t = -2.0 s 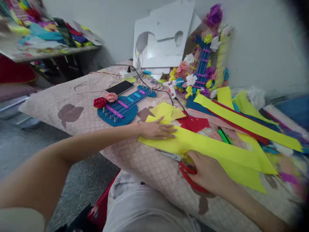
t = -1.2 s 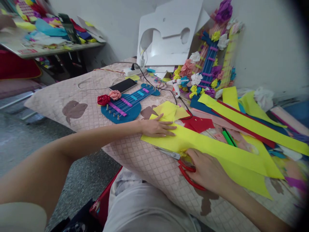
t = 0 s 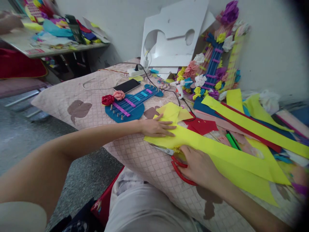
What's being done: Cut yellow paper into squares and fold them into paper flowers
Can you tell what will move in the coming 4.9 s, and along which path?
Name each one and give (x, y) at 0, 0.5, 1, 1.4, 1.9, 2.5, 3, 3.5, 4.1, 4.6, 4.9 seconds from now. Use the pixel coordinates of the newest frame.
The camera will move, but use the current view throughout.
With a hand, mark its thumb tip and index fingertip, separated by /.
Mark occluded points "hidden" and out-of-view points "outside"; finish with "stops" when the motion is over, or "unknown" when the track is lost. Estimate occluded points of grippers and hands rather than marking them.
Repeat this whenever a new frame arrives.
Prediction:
scissors with red and yellow handles: (176, 157) (176, 156) (172, 155) (169, 153) (171, 164) (216, 195) stops
long yellow paper strip: (227, 173) (227, 173) (227, 173) (227, 173) (227, 173) (227, 173) (246, 169) (234, 170) (244, 150) (242, 144) (233, 140)
wide folded yellow paper strip: (211, 147) (211, 147) (211, 147) (211, 147) (211, 147) (211, 147) (199, 140) (195, 139) (228, 122) (237, 117) (249, 123)
left hand: (165, 137)/(176, 137) (165, 136)/(176, 137) (165, 137)/(177, 137) (165, 137)/(176, 137) (165, 135)/(176, 134) (175, 140)/(176, 136) (172, 139)/(171, 138) (167, 145)/(165, 143) (170, 137)/(169, 139) (168, 138)/(168, 138) (166, 131)/(167, 131)
right hand: (178, 161)/(182, 157) (178, 160)/(182, 156) (175, 159)/(178, 154) (172, 156)/(175, 152) (177, 168)/(178, 162) (231, 210)/(222, 190) (225, 150)/(220, 144) (214, 147)/(213, 140) (249, 116)/(250, 119) (261, 104)/(265, 108) (249, 114)/(246, 115)

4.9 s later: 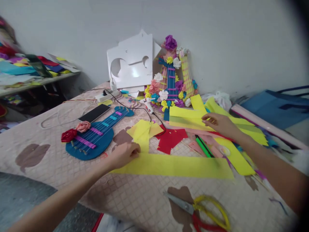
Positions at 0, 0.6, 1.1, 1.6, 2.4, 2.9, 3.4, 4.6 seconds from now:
scissors with red and yellow handles: (198, 212) (198, 215) (203, 208) (237, 159) (202, 144) (201, 147) (187, 148) (191, 154)
long yellow paper strip: (170, 166) (164, 168) (173, 170) (172, 170) (172, 161) (163, 154) (161, 172) (160, 178)
left hand: (136, 154)/(138, 154) (151, 156)/(152, 153) (156, 157)/(157, 155) (160, 159)/(159, 157) (165, 155)/(170, 150) (181, 170)/(180, 172) (163, 198)/(162, 200) (140, 130)/(140, 125)
right hand: (203, 121)/(203, 121) (207, 219)/(209, 217) (219, 227)/(210, 209) (227, 164)/(231, 158) (200, 151)/(203, 143) (201, 153)/(203, 149) (191, 155)/(192, 148) (168, 189)/(164, 175)

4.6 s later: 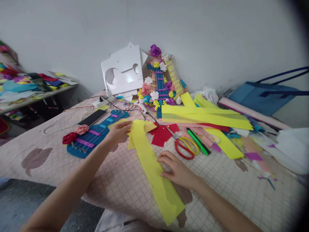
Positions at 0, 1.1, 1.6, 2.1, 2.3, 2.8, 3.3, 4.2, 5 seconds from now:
long yellow paper strip: (148, 158) (145, 152) (145, 152) (145, 154) (146, 156) (145, 153) (144, 149) (143, 145) (144, 143)
left hand: (133, 125)/(133, 123) (138, 122)/(137, 116) (135, 126)/(136, 124) (137, 127)/(138, 126) (141, 143)/(144, 140) (148, 186)/(153, 188) (146, 163)/(142, 166) (138, 151)/(139, 139) (138, 153)/(141, 148)
right hand: (161, 175)/(157, 163) (166, 198)/(155, 178) (169, 196)/(156, 176) (162, 177)/(158, 174) (164, 171)/(156, 167) (162, 165)/(157, 160) (159, 171)/(158, 151) (152, 160)/(152, 143) (154, 163)/(151, 150)

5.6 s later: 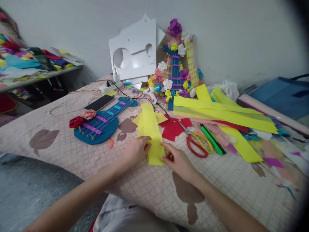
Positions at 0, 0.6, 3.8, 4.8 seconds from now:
long yellow paper strip: (154, 136) (153, 136) (175, 164) (182, 173)
left hand: (148, 144)/(150, 141) (148, 144)/(150, 142) (142, 129)/(151, 124) (150, 128)/(150, 125)
right hand: (164, 159)/(160, 146) (164, 160)/(159, 150) outside/(187, 209) (201, 188)/(185, 179)

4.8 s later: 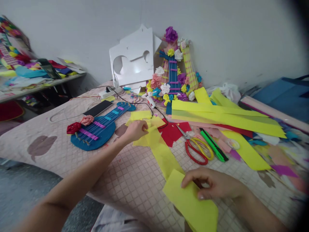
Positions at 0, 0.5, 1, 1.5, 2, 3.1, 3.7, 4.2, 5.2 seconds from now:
long yellow paper strip: (179, 182) (181, 167) (171, 161) (172, 160) (174, 161) (169, 169) (171, 167) (171, 157) (170, 166)
left hand: (147, 133)/(147, 130) (154, 128)/(154, 125) (157, 130)/(155, 129) (156, 131)/(156, 125) (162, 129)/(159, 123) (166, 132)/(159, 132) (169, 136)/(166, 135) (165, 129)/(164, 128) (167, 132)/(165, 131)
right hand: (198, 201)/(182, 189) (178, 145)/(173, 138) (167, 142)/(165, 137) (167, 139)/(166, 133) (166, 138)/(166, 139) (173, 134)/(173, 135) (177, 131)/(174, 134) (169, 145)/(168, 143) (170, 145)/(165, 142)

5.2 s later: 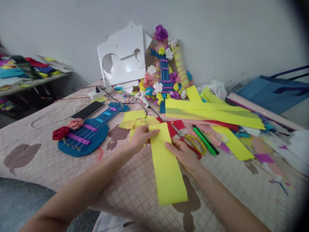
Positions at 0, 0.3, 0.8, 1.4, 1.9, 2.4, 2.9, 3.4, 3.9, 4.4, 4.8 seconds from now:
long yellow paper strip: (167, 166) (168, 165) (166, 166) (168, 164) (168, 165) (167, 166) (156, 152) (147, 157) (146, 155) (139, 150) (142, 152)
left hand: (162, 131)/(160, 130) (162, 131)/(160, 130) (162, 131)/(158, 133) (161, 130)/(158, 132) (159, 130)/(156, 132) (160, 132)/(156, 132) (137, 127)/(134, 129) (129, 136)/(129, 136) (128, 135)/(127, 134) stops
right hand: (166, 144)/(161, 141) (164, 147)/(161, 145) (163, 150)/(160, 145) (164, 148)/(162, 146) (163, 151)/(161, 148) (163, 151)/(160, 147) (175, 158)/(170, 147) (165, 177)/(162, 156) (152, 195)/(150, 165) (131, 182)/(135, 156) (146, 188)/(145, 161)

